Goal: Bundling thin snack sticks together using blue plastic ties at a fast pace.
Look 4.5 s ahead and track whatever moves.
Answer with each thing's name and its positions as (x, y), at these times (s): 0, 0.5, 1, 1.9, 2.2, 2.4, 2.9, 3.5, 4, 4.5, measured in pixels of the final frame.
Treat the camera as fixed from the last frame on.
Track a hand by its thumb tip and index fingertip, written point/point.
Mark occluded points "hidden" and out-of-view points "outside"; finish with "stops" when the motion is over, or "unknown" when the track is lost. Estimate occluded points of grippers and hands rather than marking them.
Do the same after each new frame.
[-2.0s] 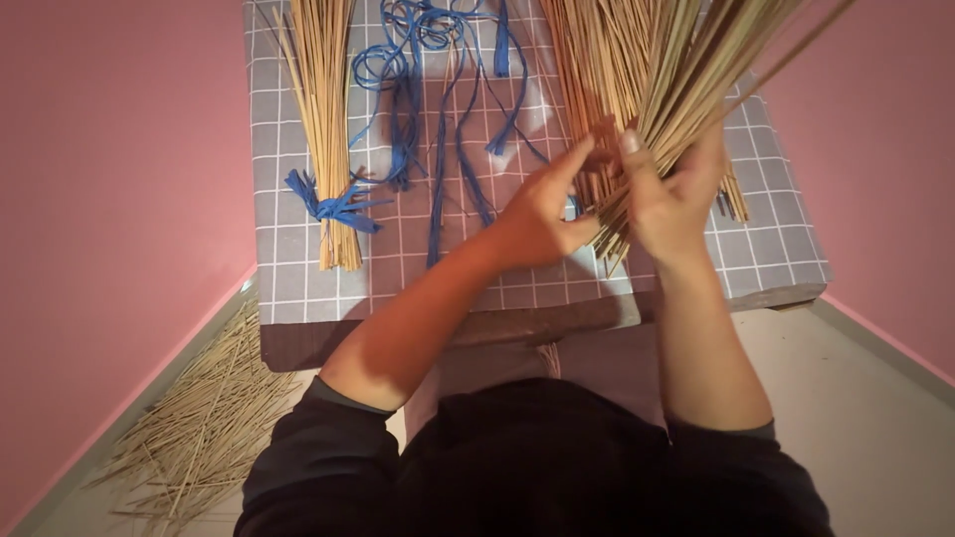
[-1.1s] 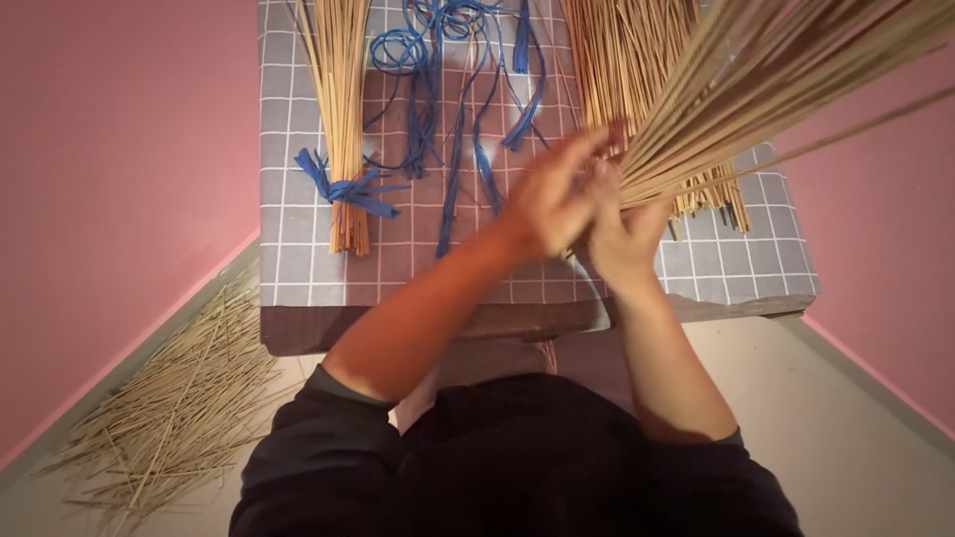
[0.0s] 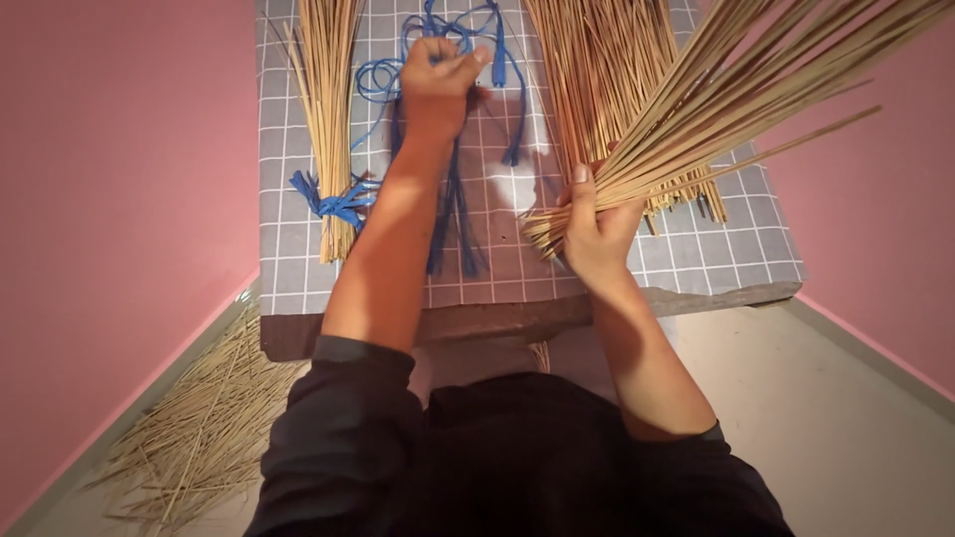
bundle of thin sticks: (724, 104) (720, 99) (720, 101) (713, 101) (707, 92) (630, 53) (525, 56) (526, 58) (522, 62) (532, 60)
bunch of blue plastic ties: (455, 157) (464, 125) (426, 111) (407, 132) stops
left hand: (478, 54)/(445, 58) (457, 10)/outside outside (391, 9)/(381, 24) (526, 76)/(499, 27) (619, 207)/(601, 120) (582, 114)/(591, 120) (574, 128)/(571, 118) (554, 125)/(551, 128) (549, 125)/(549, 140)
right hand: (579, 171)/(582, 168) (583, 169)/(580, 173) (582, 169)/(576, 181) (579, 165)/(571, 184) (571, 171)/(571, 173) (549, 204)/(552, 188) (518, 201)/(542, 141) (506, 213)/(513, 184) (584, 169)/(607, 136) (602, 164)/(626, 110)

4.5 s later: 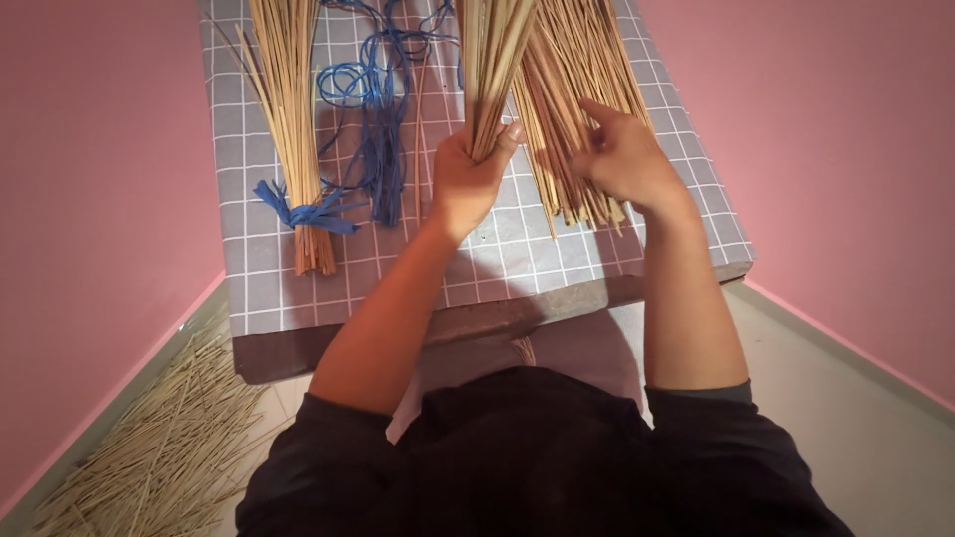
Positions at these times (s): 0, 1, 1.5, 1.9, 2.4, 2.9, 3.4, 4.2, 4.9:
bundle of thin sticks: (492, 67) (467, 78) (453, 63) (442, 46) (511, 49) (464, 50) (482, 49) (460, 54) (508, 81)
small handful of thin sticks: hidden hidden hidden hidden hidden hidden (647, 88) (660, 52) (565, 81)
left hand: (512, 128)/(513, 143) (533, 123)/(528, 133) (517, 114)/(527, 128) (522, 136)/(506, 116) (521, 145)/(515, 138) (500, 128)/(500, 109) (517, 139)/(517, 122) (517, 131)/(517, 123) (550, 173)/(548, 154)
right hand: (565, 163)/(582, 112) (511, 171)/(520, 117) (511, 178)/(576, 127) (503, 180)/(513, 162) (507, 178)/(512, 163) (640, 106)/(654, 107) (644, 137)/(658, 134) (682, 126)/(676, 88) (565, 146)/(576, 110)

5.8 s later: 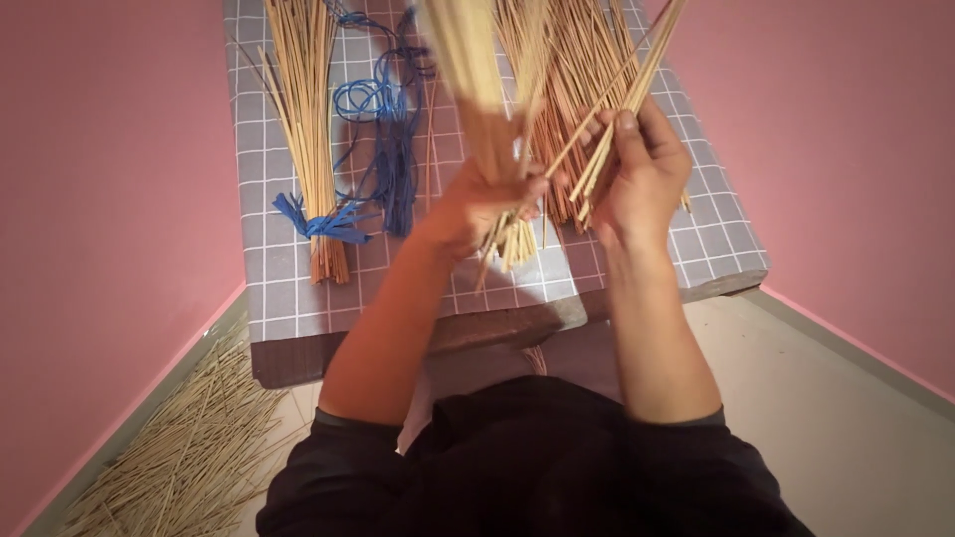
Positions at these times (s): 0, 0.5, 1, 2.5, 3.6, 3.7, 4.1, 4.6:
bundle of thin sticks: (477, 82) (553, 81) (485, 85) (412, 89) (505, 83) (493, 83) (487, 88) (527, 84)
blue plastic tie: (489, 105) (489, 105) (489, 105) (489, 105) (597, 109) (600, 114) (550, 139) (579, 177)
small handful of thin sticks: (645, 75) (592, 81) hidden hidden hidden hidden hidden hidden
left hand: (544, 185)/(540, 123) (546, 176)/(549, 157) (541, 133)/(543, 125) (474, 125)/(468, 107) (535, 165)/(537, 158) (533, 158)/(538, 159) (533, 149)/(532, 152) (536, 168)/(531, 163)
right hand: (624, 118)/(628, 88) (581, 119)/(591, 85) (528, 162)/(524, 149) (535, 129)/(508, 91) (695, 53)/(715, 38) (706, 61)/(725, 42) (575, 145)/(560, 134) (630, 97)/(611, 90)

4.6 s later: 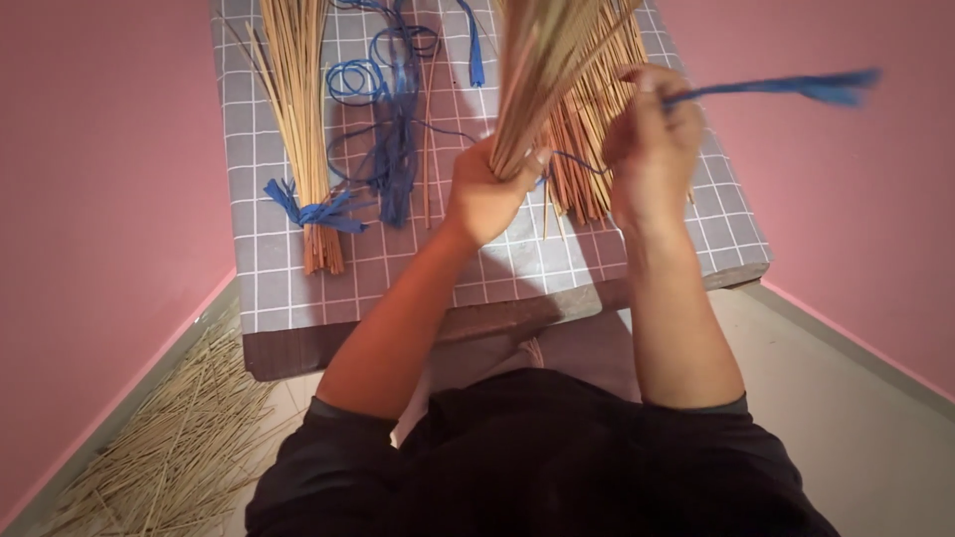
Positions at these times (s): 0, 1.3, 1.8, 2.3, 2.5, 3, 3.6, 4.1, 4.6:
bundle of thin sticks: (537, 67) (418, 75) (459, 67) (391, 49) (345, 93) (279, 108) (331, 132) (340, 151) (292, 125)
blue plastic tie: (597, 167) (536, 217) (520, 222) (518, 218) (510, 231) (580, 217) (554, 141) (558, 206) (549, 209)
left hand: (544, 156)/(538, 150) (509, 111)/(536, 115) (557, 143)/(575, 137) (511, 156)/(529, 124) (479, 196)/(490, 189) (446, 176)/(439, 174) (510, 175)/(523, 147) (514, 177)/(543, 110) (501, 151)/(488, 148)
right hand: (646, 82)/(626, 75) (489, 229)/(518, 181) (507, 223)/(517, 200) (527, 208)/(541, 181) (535, 227)/(525, 172) (633, 214)/(618, 189) (576, 132)/(568, 120) (554, 157)/(558, 124) (625, 225)/(621, 223)

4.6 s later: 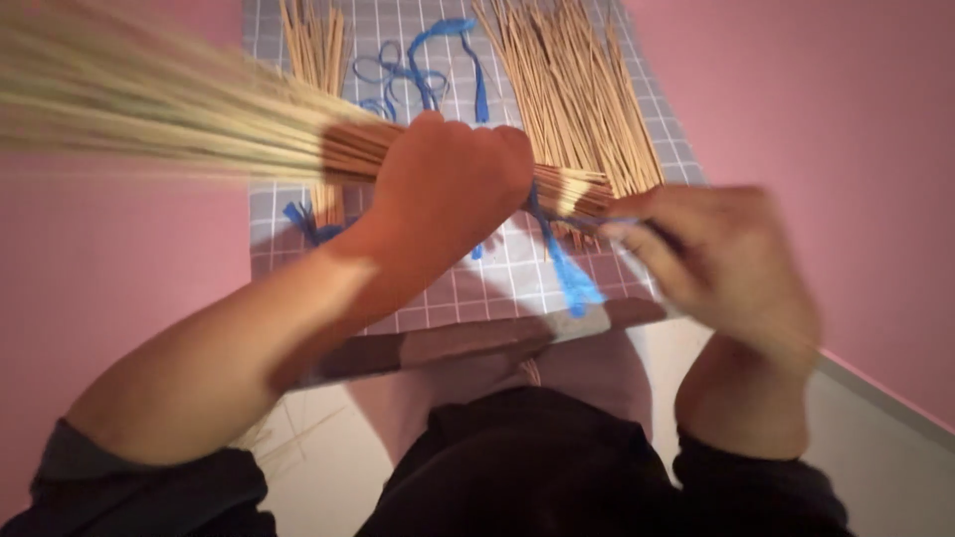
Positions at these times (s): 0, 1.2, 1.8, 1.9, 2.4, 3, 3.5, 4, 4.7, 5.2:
bundle of thin sticks: (306, 137) (329, 190) (321, 213) (306, 198) (333, 211) (380, 217) (372, 217) (328, 196) (431, 259) (466, 270)
blue plastic tie: (540, 213) (561, 216) (574, 280) (557, 225) (559, 262) (578, 239) (573, 282) (560, 271) (524, 134) (474, 124)
left hand: (496, 164)/(484, 161) (517, 164)/(507, 134) (525, 199)/(510, 193) (504, 162)/(491, 129) (513, 214)/(506, 210) (547, 228)/(535, 218) (541, 266)/(530, 260) (516, 254)/(520, 258) (554, 125)/(541, 152) (478, 130)/(485, 159)
right hand: (609, 229)/(606, 227) (543, 149)/(535, 140) (576, 133)/(568, 128) (539, 209)/(525, 205) (570, 188)/(563, 190) (549, 265)/(549, 203) (593, 207)/(592, 190) (615, 238)/(615, 239) (584, 201)/(578, 204) (509, 118)/(500, 127)

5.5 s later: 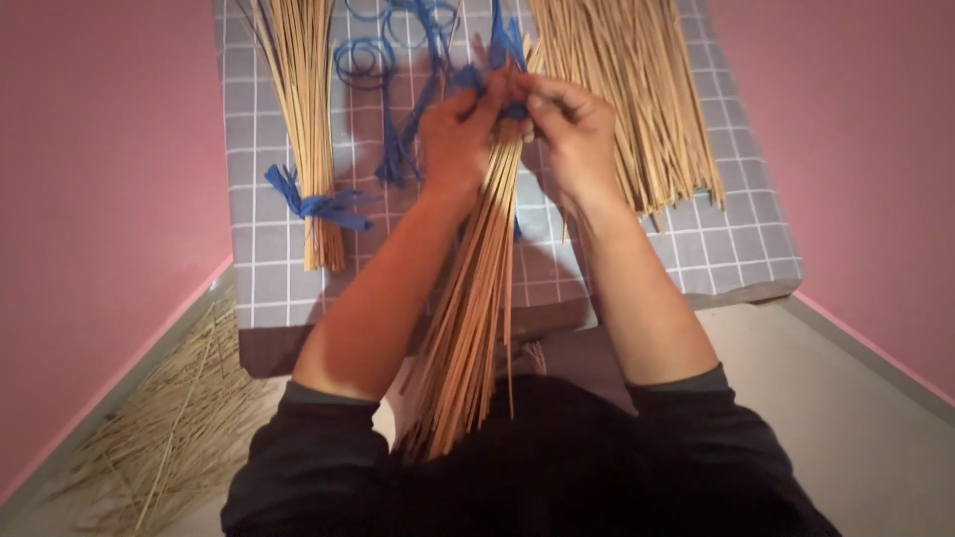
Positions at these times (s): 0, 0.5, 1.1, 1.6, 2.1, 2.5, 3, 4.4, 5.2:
blue plastic tie: (510, 97) (520, 94) (527, 98) (518, 110) (527, 122) (526, 142) (527, 148) (516, 122) (503, 124)
left hand: (496, 91)/(507, 102) (503, 113)/(500, 79) (512, 115)/(513, 97) (520, 118)/(522, 106) (525, 123)/(525, 111) (516, 148)/(539, 116) (509, 138)/(532, 115) (504, 106)/(506, 124) (478, 95)/(474, 101)
right hand: (532, 106)/(524, 82) (531, 106)/(534, 82) (532, 112)/(526, 99) (531, 130)/(538, 71) (538, 101)/(538, 101) (539, 95)/(534, 94) (539, 92)/(542, 115) (518, 136)/(516, 107) (543, 131)/(548, 155)

